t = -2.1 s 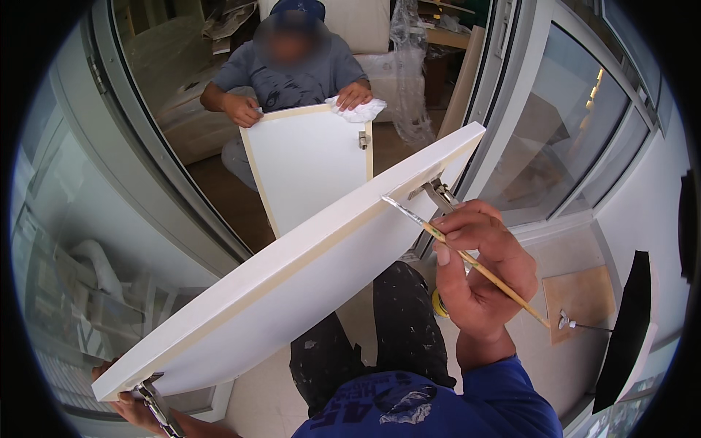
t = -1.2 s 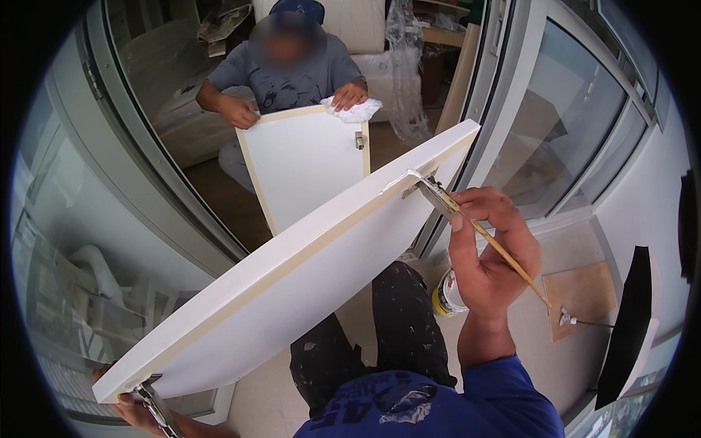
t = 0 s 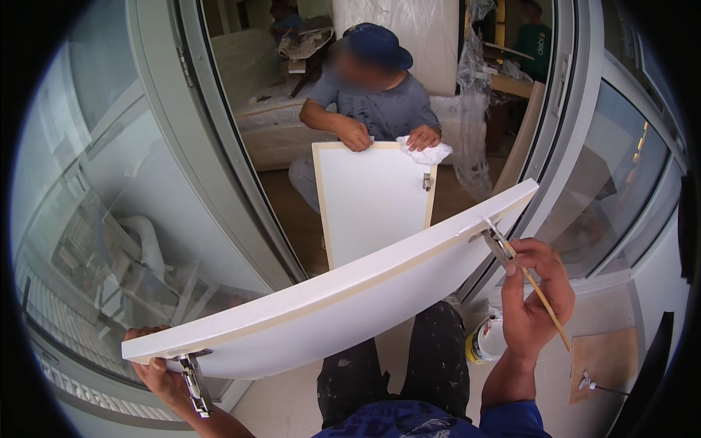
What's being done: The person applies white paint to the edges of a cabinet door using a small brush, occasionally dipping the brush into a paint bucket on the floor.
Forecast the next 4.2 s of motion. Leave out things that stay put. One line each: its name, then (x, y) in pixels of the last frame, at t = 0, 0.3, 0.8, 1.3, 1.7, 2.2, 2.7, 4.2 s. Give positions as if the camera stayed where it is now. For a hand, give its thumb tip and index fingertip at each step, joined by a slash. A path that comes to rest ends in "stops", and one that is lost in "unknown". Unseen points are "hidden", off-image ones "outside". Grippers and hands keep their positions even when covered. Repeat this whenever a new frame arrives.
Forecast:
left hand: (153, 361)/(137, 324) (153, 358)/(136, 322) (150, 356)/(135, 318) (153, 355)/(136, 323) (138, 352)/(132, 320) stops
right hand: (515, 269)/(520, 263) (516, 268)/(521, 261) (516, 268)/(523, 262) (518, 267)/(526, 262) (519, 267)/(524, 260) (518, 264)/(524, 256) (515, 261)/(520, 250) (518, 260)/(523, 249)

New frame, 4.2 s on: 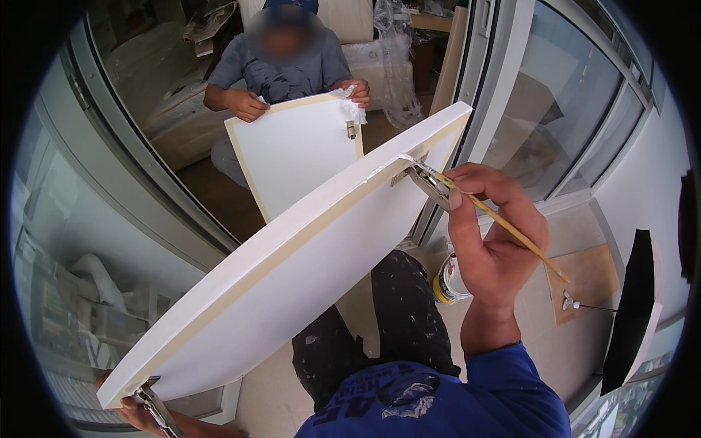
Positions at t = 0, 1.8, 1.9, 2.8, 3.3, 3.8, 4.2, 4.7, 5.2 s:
small wooden paintbrush: (487, 211) (458, 240) (456, 242) (478, 227) (473, 230) (489, 214) (458, 248) (496, 213) (467, 240)
right hand: (460, 199)/(464, 185) (429, 223)/(433, 214) (427, 225)/(429, 218) (444, 214)/(452, 200) (440, 218)/(444, 203) (457, 201)/(463, 187) (433, 230)/(436, 220) (469, 197)/(476, 184) (438, 224)/(448, 213)

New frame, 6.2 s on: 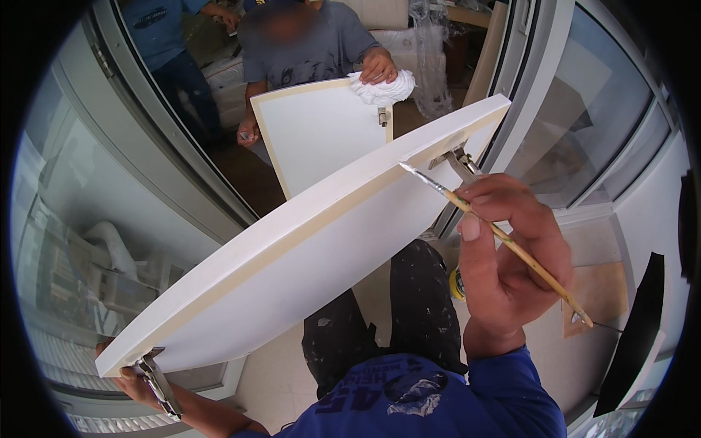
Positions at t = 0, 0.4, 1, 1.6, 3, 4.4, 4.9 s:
small wooden paintbrush: (501, 235) (497, 234) (491, 251) (489, 264) (488, 265) (492, 255) (489, 257)
right hand: (468, 220)/(478, 209) (462, 218)/(471, 207) (455, 227)/(463, 215) (456, 235)/(470, 223) (466, 243)/(475, 240) (471, 237)/(478, 231) (472, 233)/(479, 228)

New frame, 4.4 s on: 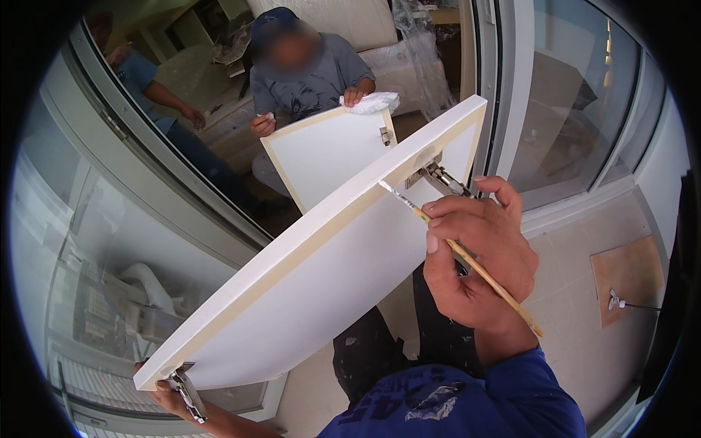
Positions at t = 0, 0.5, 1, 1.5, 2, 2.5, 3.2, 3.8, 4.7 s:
small wooden paintbrush: (461, 252) (457, 255) (479, 235) (501, 199) (476, 216) (451, 238) (496, 203) (506, 191) (522, 207)
right hand: (441, 237)/(439, 230) (439, 233)/(438, 227) (456, 218)/(456, 211) (472, 184)/(473, 174) (444, 202)/(443, 192) (422, 225)/(418, 215) (460, 192)/(462, 181) (477, 177)/(477, 165) (509, 197)/(510, 182)

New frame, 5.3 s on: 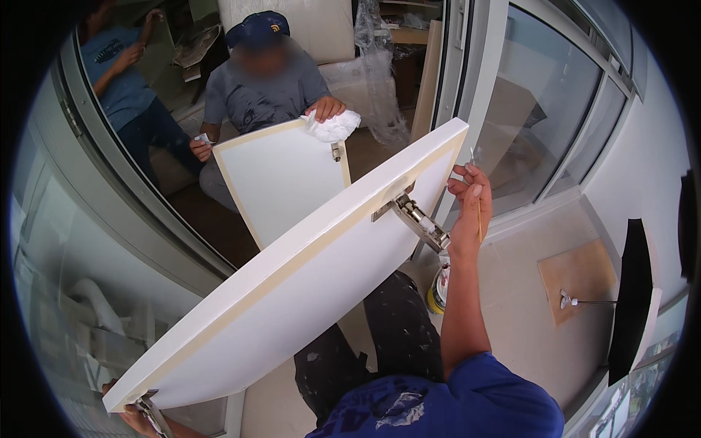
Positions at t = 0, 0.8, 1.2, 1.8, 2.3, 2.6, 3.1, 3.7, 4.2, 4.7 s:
white cabinet door with metal hinges: (294, 285) (309, 275) (300, 259) (281, 240) (269, 248) (261, 251) (254, 248) (256, 258) (275, 267) (310, 300)
small wooden paintbrush: (479, 199) (490, 221) (501, 232) (487, 283) (450, 285) (445, 286) (445, 289) (478, 295) (484, 301) (482, 306)
left hand: (121, 403)/(109, 379) (126, 368)/(120, 343) (128, 355)/(126, 335) (109, 349)/(110, 329) (115, 369)/(107, 346) (112, 378)/(101, 353) (100, 381)/(90, 352) (103, 380)/(95, 354) (113, 401)/(105, 374) (148, 419)/(127, 387)
right hand: (477, 184)/(468, 165) (463, 231)/(486, 195) (481, 227)/(498, 209) (485, 274)/(483, 270) (449, 281)/(449, 280) (447, 281)/(447, 282) (444, 286)/(444, 286) (471, 296)/(470, 297) (480, 299)/(477, 299) (479, 301)/(480, 300)

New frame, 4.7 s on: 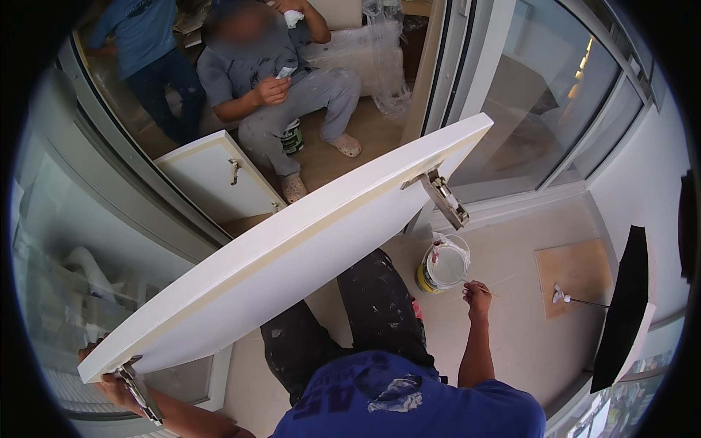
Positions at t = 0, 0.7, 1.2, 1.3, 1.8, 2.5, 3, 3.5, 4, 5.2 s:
white cabinet door with metal hinges: (283, 263) (290, 262) (290, 266) (292, 264) (284, 269) (273, 278) (271, 277) (273, 275) (276, 273) (276, 270)
small wooden paintbrush: (475, 289) (555, 208) (505, 182) (507, 183) (471, 232) (443, 133) (428, 124) (447, 120) (435, 128) (437, 124)
left hand: (103, 376)/(91, 344) (105, 378)/(96, 344) (112, 384)/(102, 349) (112, 384)/(101, 348) (112, 387)/(101, 358) (113, 379)/(98, 354) (113, 378)/(99, 348) (114, 375)/(99, 351) (111, 379)/(98, 347) (107, 375)/(95, 344)
right hand: (473, 283)/(474, 282) (557, 210)/(553, 203) (499, 188)/(500, 167) (500, 186)/(502, 168) (453, 238)/(463, 218) (416, 176)/(408, 148) (397, 170)/(391, 149) (420, 158)/(411, 140) (411, 165)/(398, 147) (417, 157)/(406, 142)

